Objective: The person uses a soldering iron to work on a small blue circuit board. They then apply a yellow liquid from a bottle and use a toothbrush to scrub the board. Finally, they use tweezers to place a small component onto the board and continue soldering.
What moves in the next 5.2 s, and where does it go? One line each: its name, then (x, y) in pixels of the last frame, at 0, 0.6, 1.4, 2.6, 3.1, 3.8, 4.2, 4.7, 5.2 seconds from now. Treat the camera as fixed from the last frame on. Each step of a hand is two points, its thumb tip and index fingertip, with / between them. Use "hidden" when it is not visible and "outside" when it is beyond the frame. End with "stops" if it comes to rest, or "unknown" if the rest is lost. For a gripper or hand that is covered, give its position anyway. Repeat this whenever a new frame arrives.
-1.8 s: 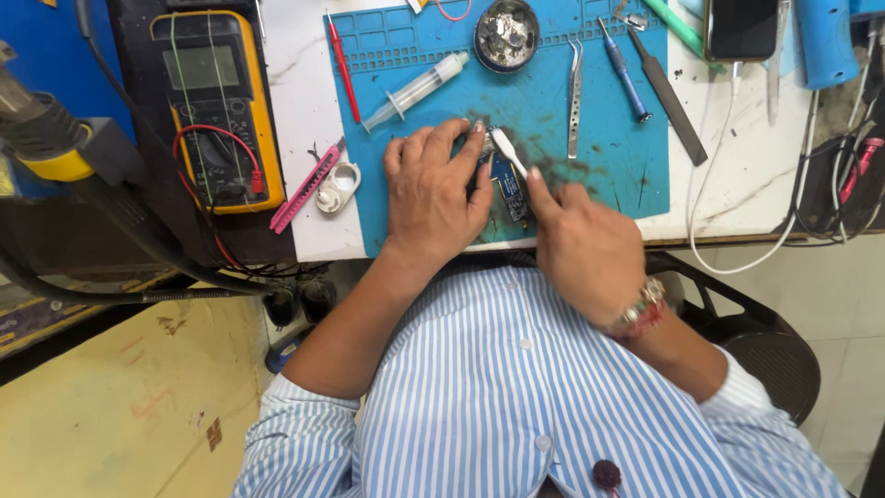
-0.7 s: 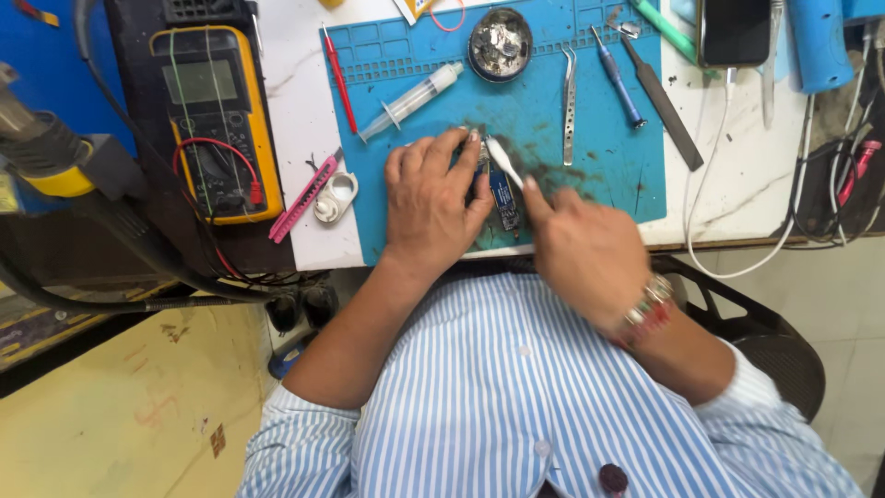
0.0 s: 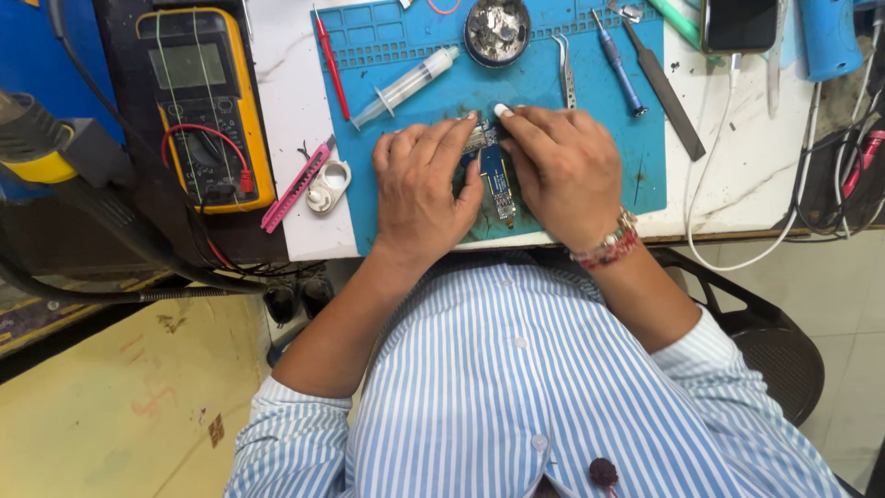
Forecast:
white and red toothbrush: (503, 113) (571, 158) (574, 140) (599, 128) (608, 106) (596, 109) (582, 102) (587, 122) (595, 114)
left hand: (476, 166)/(471, 116) (474, 166)/(484, 132) (475, 167)/(484, 132) (491, 189)/(493, 127) (492, 189)/(495, 123) (489, 190)/(490, 122) stops
right hand: (515, 143)/(514, 114) (522, 164)/(501, 154) (523, 148)/(511, 144) (547, 166)/(519, 157) (545, 157)/(521, 152) (535, 162)/(514, 158) (535, 165)/(511, 159) stops

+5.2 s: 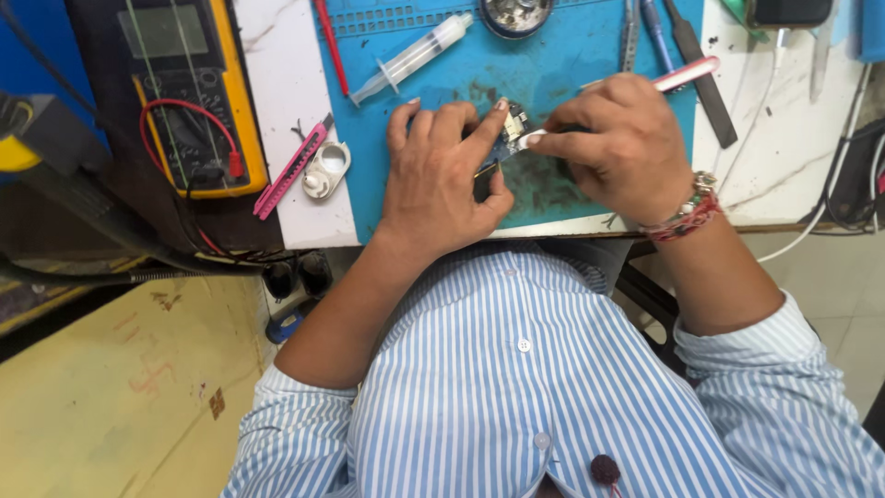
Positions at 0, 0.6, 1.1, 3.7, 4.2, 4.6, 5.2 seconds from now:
white and red toothbrush: (622, 101) (624, 93) (615, 88) (674, 109) (659, 108) stops
yellow squeeze bottle: hidden hidden hidden hidden (623, 162) (595, 159) (594, 149)
left hand: (500, 181)/(502, 105) (501, 179)/(503, 105) (499, 181)/(502, 106) outside (535, 207)/(531, 165) (503, 183)/(501, 160) (502, 179)/(497, 158)
right hand: (549, 152)/(521, 150) (553, 149)/(524, 147) (549, 153)/(521, 149) (601, 130)/(612, 119) (601, 196)/(629, 152) (606, 182)/(618, 153) (610, 163)/(606, 142)

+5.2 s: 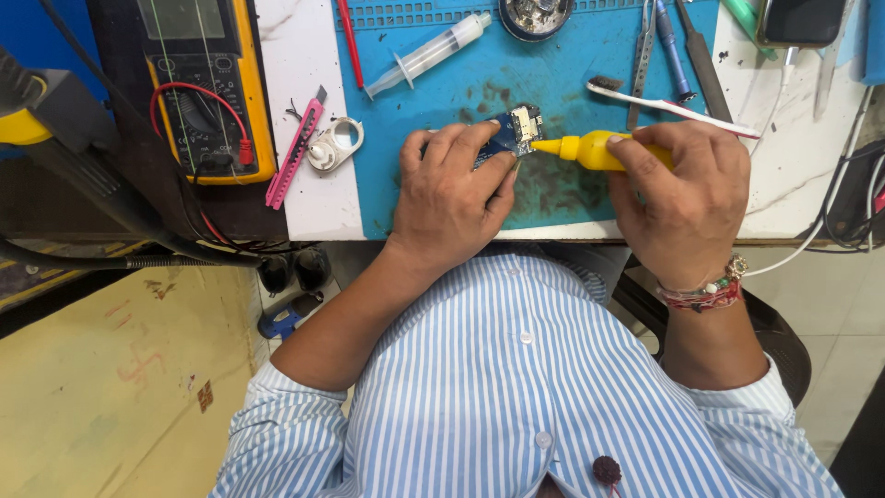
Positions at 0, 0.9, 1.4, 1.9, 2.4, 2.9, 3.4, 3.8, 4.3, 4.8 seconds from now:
yellow squeeze bottle: (604, 151) (599, 154) (595, 157) (591, 161) (601, 164) outside hidden hidden hidden hidden
curved metal tweezers: (642, 65) (642, 65) (642, 65) (642, 65) (642, 65) (642, 65) (642, 65) (690, 1) (630, 190) (580, 162)
left hand: (511, 177)/(507, 156) (510, 177)/(507, 156) (509, 178)/(505, 157) (508, 179)/(506, 158) (525, 203)/(513, 166) (440, 46)/(402, 15) unknown
right hand: (619, 166)/(616, 144) (615, 168)/(609, 151) (611, 168)/(608, 153) (604, 172)/(601, 156) (586, 190)/(622, 149) (547, 209)/(568, 171) (624, 118)/(646, 105) outside (599, 166)/(605, 164) (547, 152)/(556, 139)

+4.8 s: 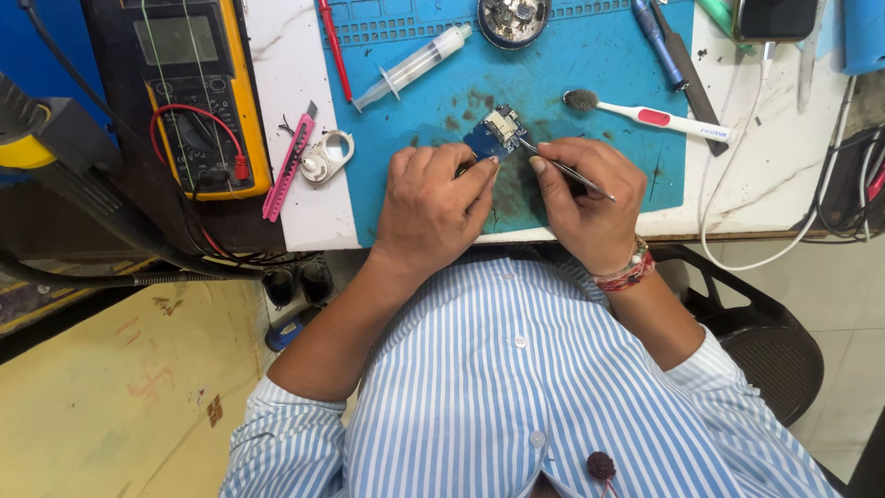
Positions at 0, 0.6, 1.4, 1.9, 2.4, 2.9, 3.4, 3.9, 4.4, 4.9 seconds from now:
curved metal tweezers: (567, 170) (562, 173) (559, 178) (560, 182) (557, 188) (554, 189) (553, 186) (546, 192) (546, 190) (551, 181)
right hand: (537, 161)/(544, 148) (530, 162)/(537, 153) (531, 165)/(536, 158) (533, 166)/(539, 162) (532, 170)/(538, 167) (530, 173)/(534, 169) (529, 173)/(531, 167) (522, 173)/(527, 164) (520, 173)/(525, 163) (525, 164)/(530, 158)

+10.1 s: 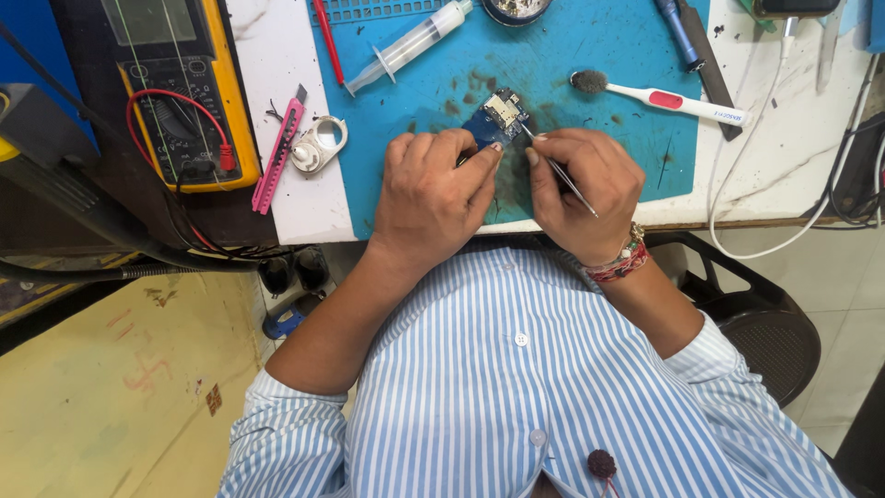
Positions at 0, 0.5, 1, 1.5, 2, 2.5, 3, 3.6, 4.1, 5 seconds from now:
small blue circuit board: (485, 126) (487, 126) (486, 126) (483, 127) (485, 125) (490, 134) (488, 148) (489, 133) stops
curved metal tweezers: (560, 172) (557, 179) (555, 177) (557, 175) (555, 182) (569, 187) (593, 170) (572, 158) (572, 162) (565, 162)
left hand: (495, 168)/(496, 149) (496, 169)/(496, 150) (494, 170)/(497, 149) (493, 170)/(496, 149) (496, 168)/(495, 150) (498, 183)/(510, 166) (502, 179)/(498, 150) stops
right hand: (533, 152)/(540, 149) (532, 154)/(539, 149) (531, 155)/(539, 149) (530, 154)/(538, 150) (536, 153)/(541, 146) (524, 194)/(535, 178) (570, 155)/(571, 132) (553, 157)/(558, 136) (548, 157)/(552, 140) (543, 155)/(548, 136)

